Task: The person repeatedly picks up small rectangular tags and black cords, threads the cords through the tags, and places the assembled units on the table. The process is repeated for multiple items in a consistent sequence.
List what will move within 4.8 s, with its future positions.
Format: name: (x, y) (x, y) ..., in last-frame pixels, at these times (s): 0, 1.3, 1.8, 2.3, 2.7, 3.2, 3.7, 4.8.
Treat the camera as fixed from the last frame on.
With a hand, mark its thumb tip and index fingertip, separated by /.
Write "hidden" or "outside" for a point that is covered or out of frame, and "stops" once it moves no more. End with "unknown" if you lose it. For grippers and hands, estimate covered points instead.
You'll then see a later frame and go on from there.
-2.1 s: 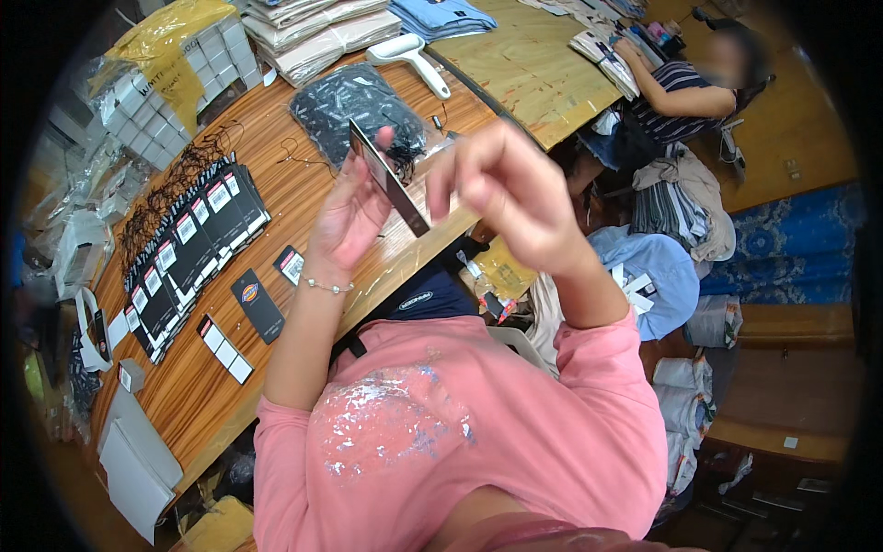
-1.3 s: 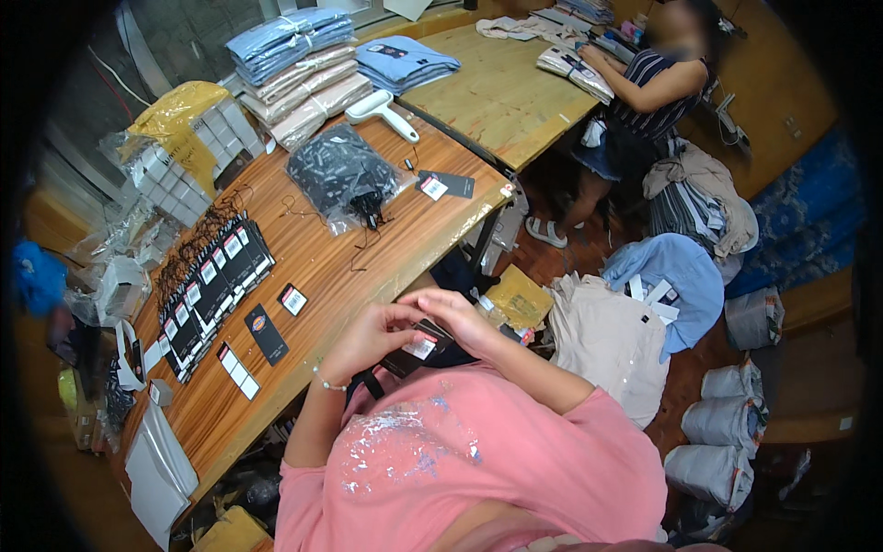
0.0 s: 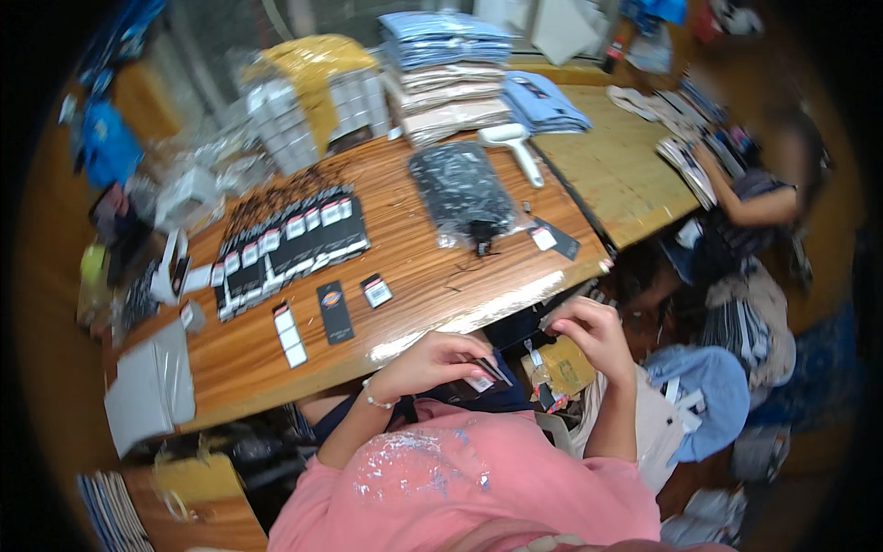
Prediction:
black hang tag with barcode card: (481, 375) (433, 302) (427, 288) (389, 275) (383, 264) (380, 238) (386, 224) (352, 238)
black cord with plastic seal: hidden (458, 252) (452, 253) (425, 246) (396, 246) (390, 256) (402, 264) (365, 243)
left hand: (480, 375)/(489, 366) (429, 291)/(433, 278) (423, 278)/(426, 268) (384, 265)/(381, 251) (378, 255)/(368, 243) (375, 234)/(367, 222) (380, 221)/(373, 208) (350, 226)/(349, 216)
right hand: (556, 325)/(558, 322) (488, 223)/(486, 222) (476, 208)/(473, 208) (438, 203)/(435, 201) (405, 238)/(401, 228) (401, 237)/(395, 232) (418, 252)/(421, 247) (367, 222)/(369, 212)

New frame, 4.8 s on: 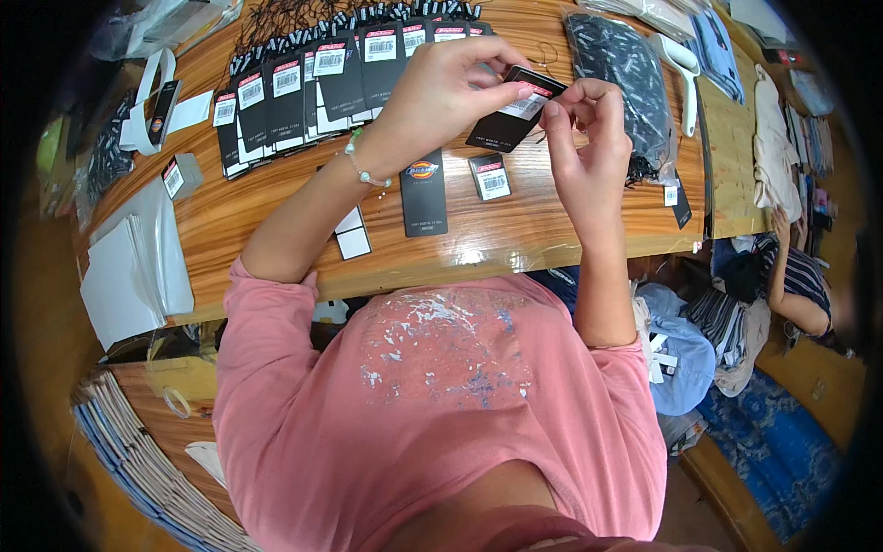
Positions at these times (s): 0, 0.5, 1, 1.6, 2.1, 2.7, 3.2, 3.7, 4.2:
black hang tag with barcode card: (515, 110) (527, 99) (534, 98) (546, 104) (543, 113) (536, 134) (546, 134) (495, 85) (555, 169)
black cord with plastic seal: (541, 135) (521, 141) (516, 132) (521, 140) (524, 150) (541, 164) (546, 140) (553, 141) (583, 170)
left hand: (520, 92)/(520, 75) (528, 106)/(530, 88) (527, 109)/(533, 90) (532, 120)/(536, 101) (534, 122)/(539, 103) (536, 132)/(540, 115) (526, 140)/(541, 126) (527, 151)/(542, 143) (520, 149)/(530, 115)
right hand: (555, 106)/(569, 96) (547, 107)/(564, 97) (545, 100)/(567, 86) (552, 121)/(565, 92) (553, 131)/(567, 100) (562, 133)/(561, 118) (558, 139)/(556, 121) (565, 134)/(560, 130) (663, 128)/(657, 115)

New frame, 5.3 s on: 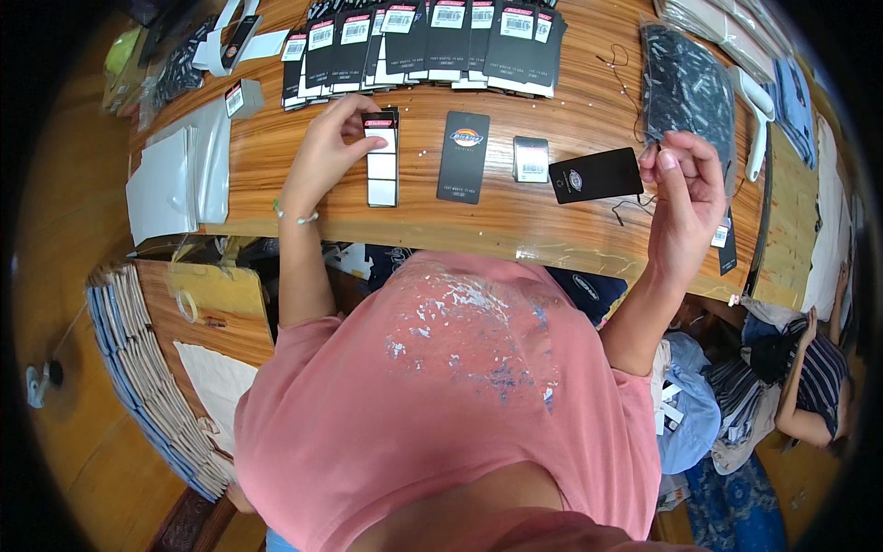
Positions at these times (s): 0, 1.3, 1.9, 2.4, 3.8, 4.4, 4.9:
black hang tag with barcode card: (596, 175) (609, 167) (596, 170) (610, 186) (602, 149) (636, 147) (618, 118)
black cord with plastic seal: (639, 197) (634, 181) (626, 178) (648, 185) (705, 143) (667, 131) (652, 102)
narrow white label tag: (382, 157) (697, 132) (621, 52) (604, 76) (614, 149) (635, 137) (655, 125)
left hand: (383, 138)/(382, 108) (635, 139)/(647, 125) (624, 138)/(649, 138) (620, 159)/(640, 158) (629, 125)/(642, 110) (636, 126)/(642, 106) (636, 95)/(637, 79)
right hand: (666, 153)/(669, 134) (665, 137)/(688, 124) (662, 128)/(651, 122) (689, 135)/(678, 140) (774, 187)/(765, 172) (780, 198)/(776, 185) (732, 156)/(735, 136)

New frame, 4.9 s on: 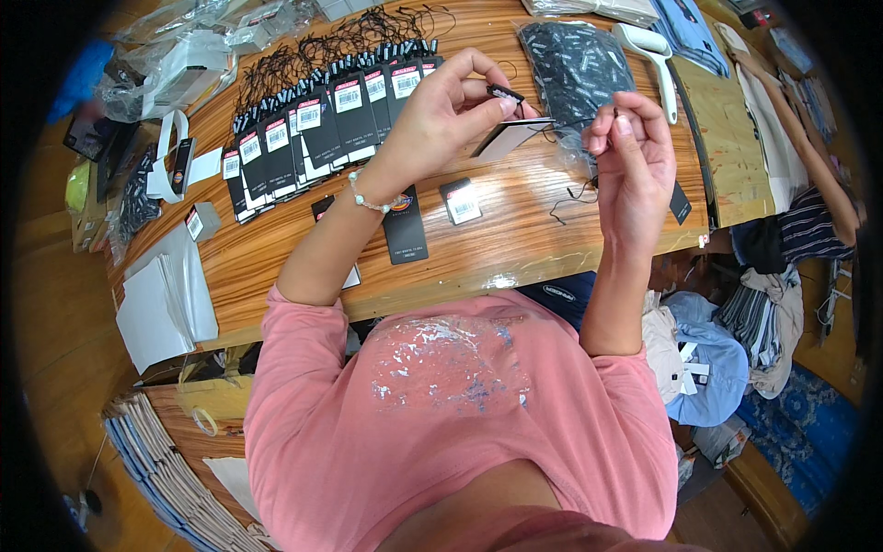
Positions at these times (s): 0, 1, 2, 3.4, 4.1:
black hang tag with barcode card: (508, 138) (517, 154) (503, 179) (514, 188) (505, 169)
black cord with plastic seal: (531, 109) (523, 121) (529, 144) (532, 144) (542, 110)
narrow white label tag: (508, 142) hidden hidden (500, 187) hidden
left hand: (515, 109)/(512, 94) (521, 135)/(523, 110) (522, 158)/(530, 131) (532, 160)/(537, 131) (518, 126)/(527, 77)
right hand: (621, 118)/(618, 98) (553, 131)/(567, 120) (550, 157)/(552, 142) (554, 155)/(553, 144) (544, 123)/(530, 114)

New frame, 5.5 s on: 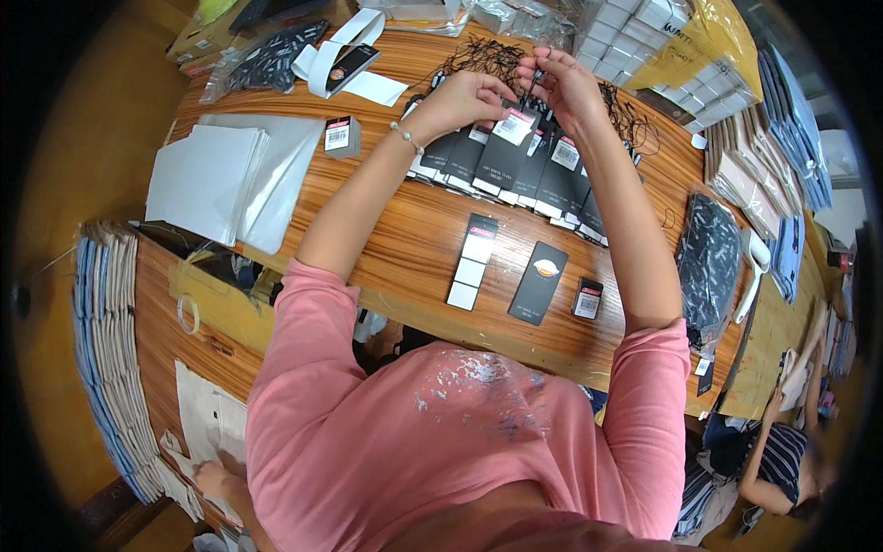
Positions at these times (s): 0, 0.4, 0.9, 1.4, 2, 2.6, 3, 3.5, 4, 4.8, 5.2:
black logo hang tag: (538, 283) (538, 283) (538, 283) (535, 281) (541, 292) (585, 315) (591, 324) (597, 360) (601, 365) (617, 325) (628, 310)
small barcode tag: (588, 299) (588, 299) (588, 299) (587, 298) (579, 316) (588, 306) (596, 315) (605, 352) (610, 357) (627, 322) (634, 310)
black cord with plastic seal: hidden hidden hidden hidden hidden hidden (666, 336) (656, 354) (616, 375) (653, 325) (639, 319)
left hand: (509, 113)/(515, 104) (504, 119)/(504, 104) (497, 148)/(502, 129) (533, 277)/(541, 238) (546, 278)/(550, 252) (584, 300)/(589, 274) (590, 308)/(599, 283) (603, 341)/(615, 327) (608, 350)/(619, 336) (621, 320)/(632, 303) (630, 304)/(638, 287)
right hand: (543, 56)/(536, 51) (540, 65)/(532, 60) (566, 53)/(559, 50) (597, 296)/(607, 275) (587, 310)/(595, 297) (641, 332)/(649, 326) (661, 344)/(667, 345) (652, 363)/(653, 360) (628, 346)/(618, 333) (680, 329)/(670, 320) (637, 321)/(637, 322)

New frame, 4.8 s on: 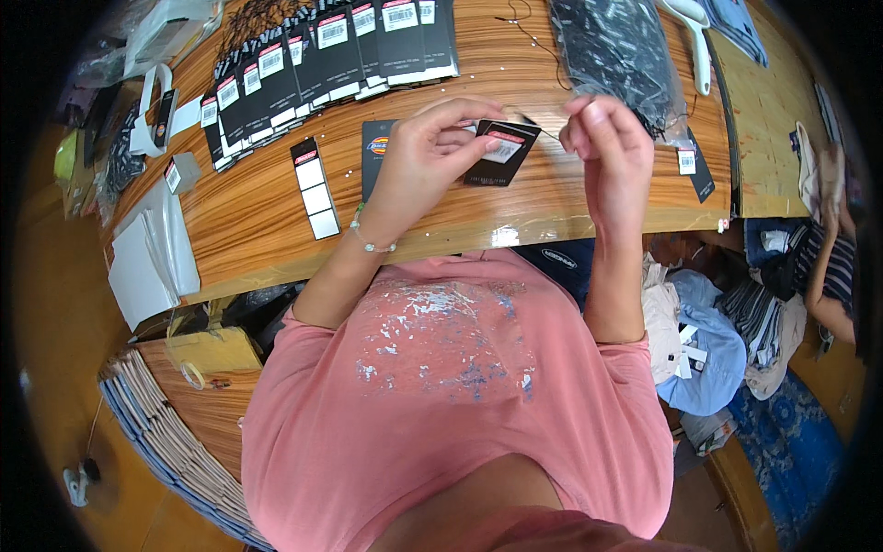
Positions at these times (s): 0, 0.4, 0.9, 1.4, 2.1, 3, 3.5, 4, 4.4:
black logo hang tag: (499, 155) (489, 129) (500, 127) (507, 122) (515, 127) (516, 138) (520, 150) (530, 159) (517, 157)
small barcode tag: (501, 144) (484, 123) (494, 124) (507, 127) (511, 132) (522, 144) (516, 153) (527, 159) (514, 159)
black cord with plastic seal: (539, 128) (517, 132) hidden hidden (505, 185) (500, 182) (501, 185) (517, 171) (503, 168)
left hand: (494, 145)/(499, 117) (482, 120)/(481, 94) (492, 126)/(491, 104) (496, 136)/(496, 117) (496, 144)/(500, 126) (490, 159)/(503, 143) (478, 158)/(500, 148) stops
right hand: (584, 112)/(563, 110) (513, 135)/(519, 137) (513, 130)/(518, 132) (519, 131)/(512, 140) (521, 138)/(515, 149) (517, 148)/(533, 115) (520, 163)/(522, 127) (519, 164)/(524, 133) (524, 154)/(521, 146)

